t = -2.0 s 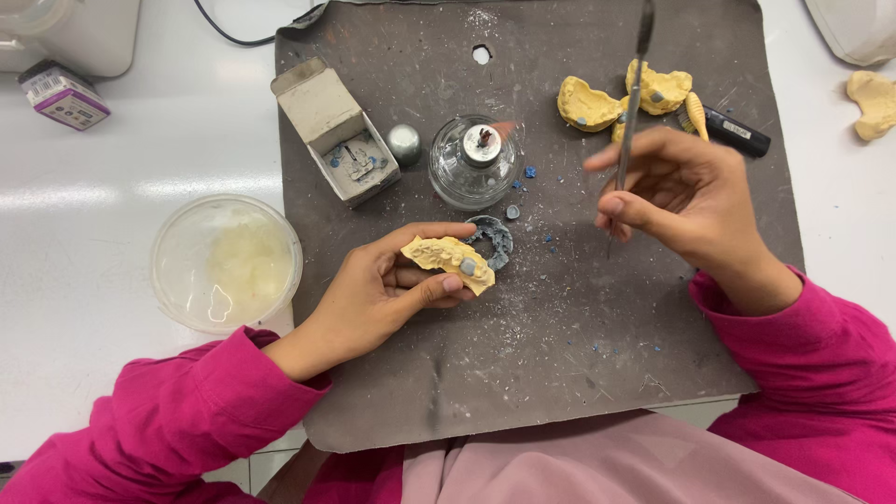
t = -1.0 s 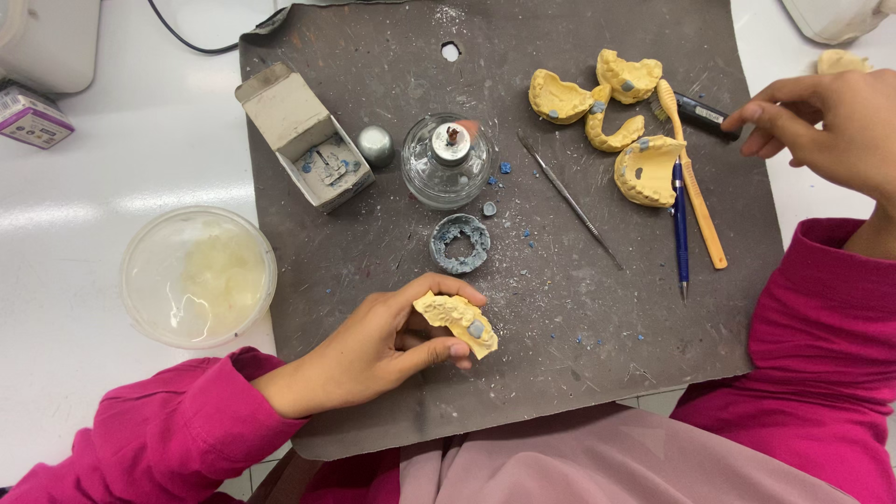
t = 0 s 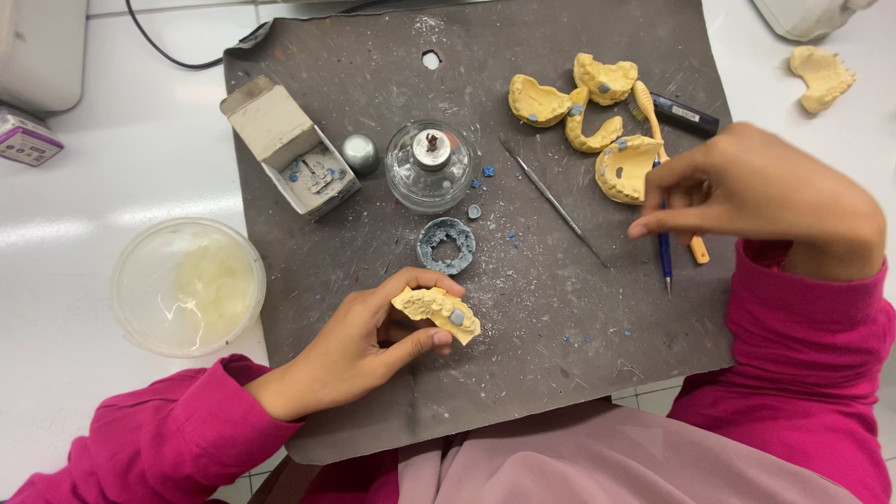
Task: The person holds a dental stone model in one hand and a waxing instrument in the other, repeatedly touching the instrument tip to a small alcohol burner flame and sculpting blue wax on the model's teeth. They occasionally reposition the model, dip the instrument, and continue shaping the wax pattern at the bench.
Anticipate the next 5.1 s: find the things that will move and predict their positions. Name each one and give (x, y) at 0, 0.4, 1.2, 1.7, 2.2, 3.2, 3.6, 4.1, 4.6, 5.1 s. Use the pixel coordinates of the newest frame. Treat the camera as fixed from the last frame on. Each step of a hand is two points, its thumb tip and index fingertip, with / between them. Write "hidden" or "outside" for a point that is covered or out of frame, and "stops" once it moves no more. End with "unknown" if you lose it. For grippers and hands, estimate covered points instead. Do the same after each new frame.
yellow partial dental stone model with blue wax tooth: (438, 312) (440, 300) (450, 273) (449, 272) (446, 267) (439, 253) (342, 311) (103, 335) (55, 329) outside
double-ended metal waxing instrument: (554, 203) (554, 203) (565, 200) (567, 215) (581, 191) (653, 221) (615, 287) (560, 209) (478, 196) (478, 196)
left hand: (444, 336)/(459, 294) (446, 325)/(455, 278) (458, 302)/(464, 252) (456, 299)/(461, 250) (454, 293)/(458, 246) (451, 279)/(452, 231) (360, 341)/(356, 282) (135, 354)/(106, 303) (86, 360)/(59, 300) outside
right hand: (637, 237)/(656, 226) (560, 236)/(583, 217) (597, 227)/(617, 213) (601, 244)/(585, 187) (627, 213)/(591, 138) (619, 227)/(632, 212) (619, 269)/(619, 254) (643, 203)/(576, 179) (557, 291)/(536, 268) (171, 375)/(145, 364)

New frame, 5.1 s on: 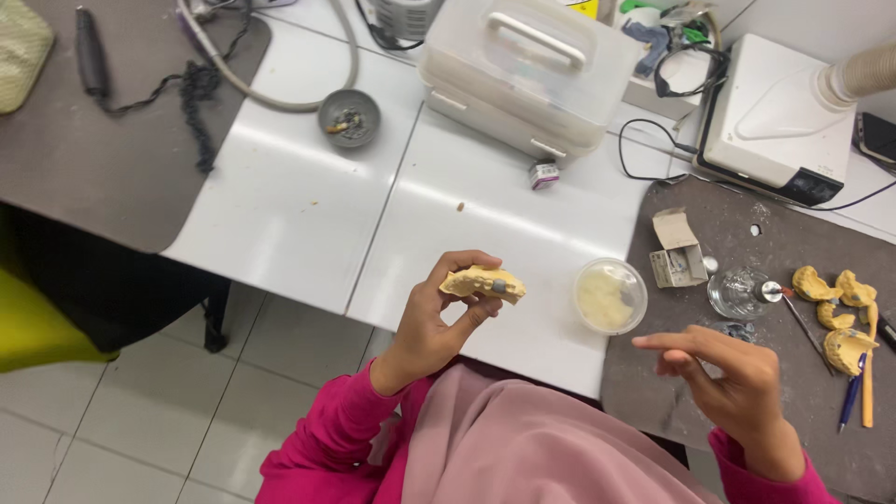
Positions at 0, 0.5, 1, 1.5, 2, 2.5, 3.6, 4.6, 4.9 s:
yellow partial dental stone model with blue wax tooth: (483, 284) (228, 364) (8, 204) outside outside outside outside outside outside
left hand: (495, 304)/(494, 264) (261, 377)/(227, 331) outside outside outside outside outside outside outside
right hand: (659, 349)/(646, 338) (341, 380)/(332, 331) (49, 229)/(69, 190) outside outside outside outside outside outside

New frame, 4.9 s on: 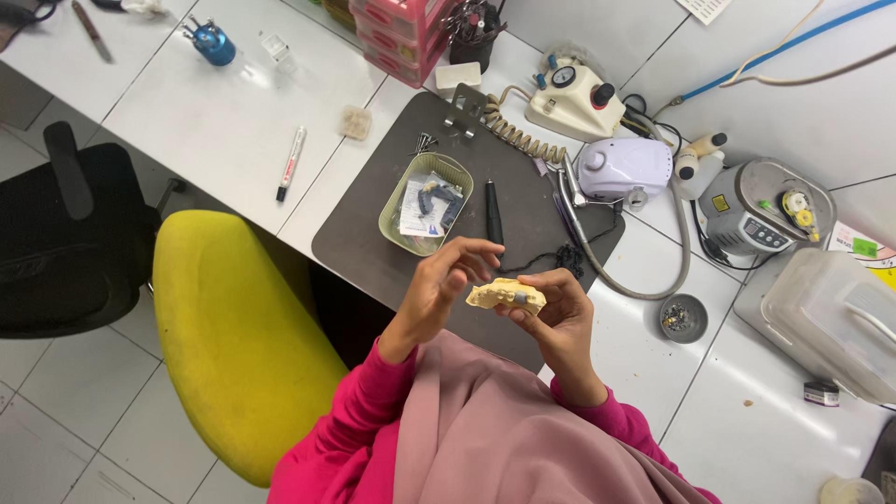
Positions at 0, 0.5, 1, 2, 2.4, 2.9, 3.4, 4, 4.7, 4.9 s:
yellow partial dental stone model with blue wax tooth: (505, 295) (485, 378) (506, 495) outside outside outside outside outside outside outside
left hand: (465, 274)/(498, 247) (493, 413)/(479, 369) outside/(503, 496) outside outside outside outside outside outside outside
right hand: (513, 309)/(523, 283) (495, 386)/(505, 353) (518, 494)/(525, 453) outside outside outside outside outside outside outside

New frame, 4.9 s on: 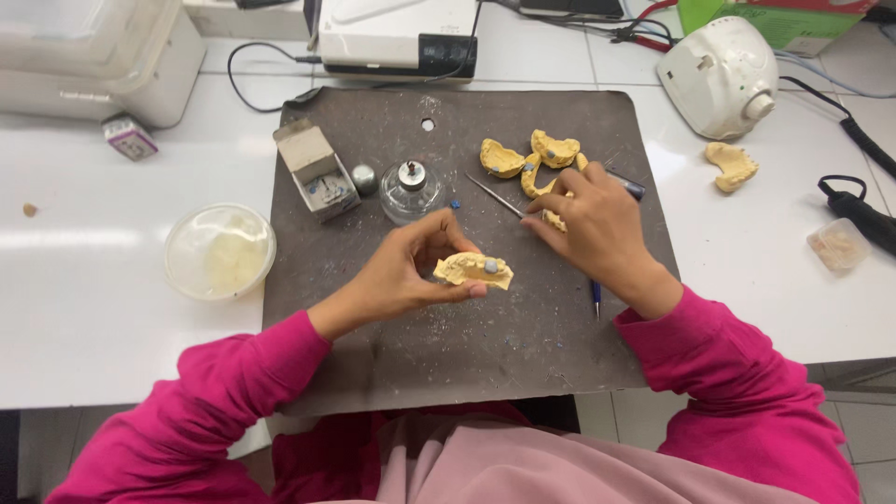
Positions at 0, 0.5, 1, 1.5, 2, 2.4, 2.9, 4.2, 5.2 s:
yellow partial dental stone model with blue wax tooth: (473, 270) (453, 297) (465, 290) (455, 261) (452, 274) (448, 272) (447, 279) (438, 280) (442, 284)
double-ended metal waxing instrument: (512, 209) (513, 212) (541, 184) (603, 225) (583, 288) (575, 296) (571, 304) (528, 284) (525, 319)
left hand: (481, 288)/(465, 257) (459, 317)/(451, 281) (468, 310)/(459, 278) (459, 274)/(449, 248) (455, 288)/(446, 267) (454, 286)/(441, 264) (455, 295)/(438, 271) (443, 296)/(428, 272) (450, 299)/(435, 275)
right hand: (531, 225)/(538, 214) (518, 228)/(532, 219) (550, 190)/(543, 207) (555, 240)/(580, 224) (531, 279)/(555, 268) (533, 289)/(542, 285) (527, 302)/(527, 292) (505, 264)/(521, 265) (494, 320)/(505, 307)

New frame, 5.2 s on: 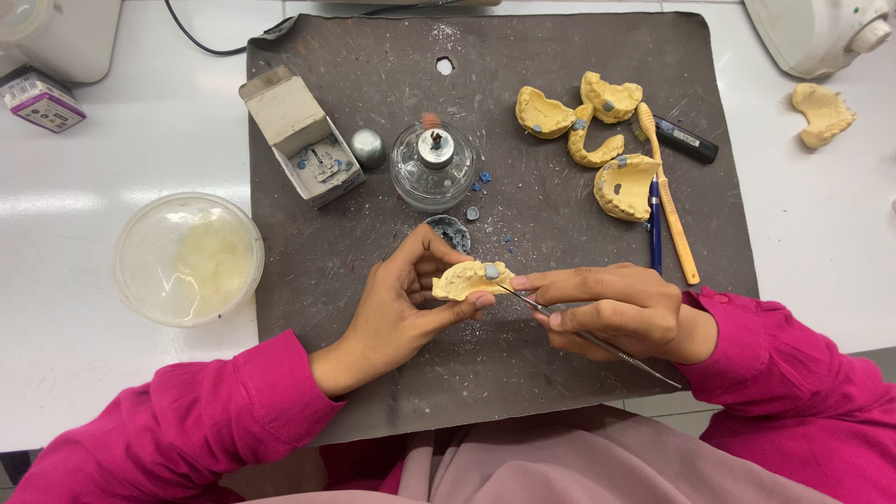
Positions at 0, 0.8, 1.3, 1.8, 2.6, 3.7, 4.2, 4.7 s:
left hand: (484, 300)/(464, 268) (483, 300)/(461, 271) (483, 302)/(461, 273) (480, 298)/(462, 269) (483, 301)/(463, 273) (475, 288)/(467, 264) stops

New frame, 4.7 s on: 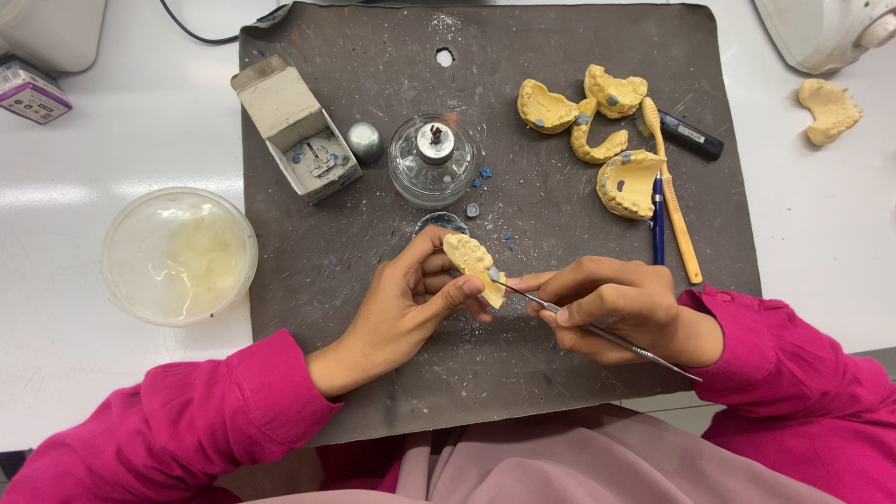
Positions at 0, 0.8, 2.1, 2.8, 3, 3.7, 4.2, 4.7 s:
left hand: (474, 280)/(475, 262) (473, 277)/(482, 262) (478, 285)/(495, 269) (472, 276)/(499, 269) stops
right hand: (548, 319)/(552, 308) (558, 317)/(567, 316) (551, 316)/(570, 313) (552, 321)/(569, 318) stops

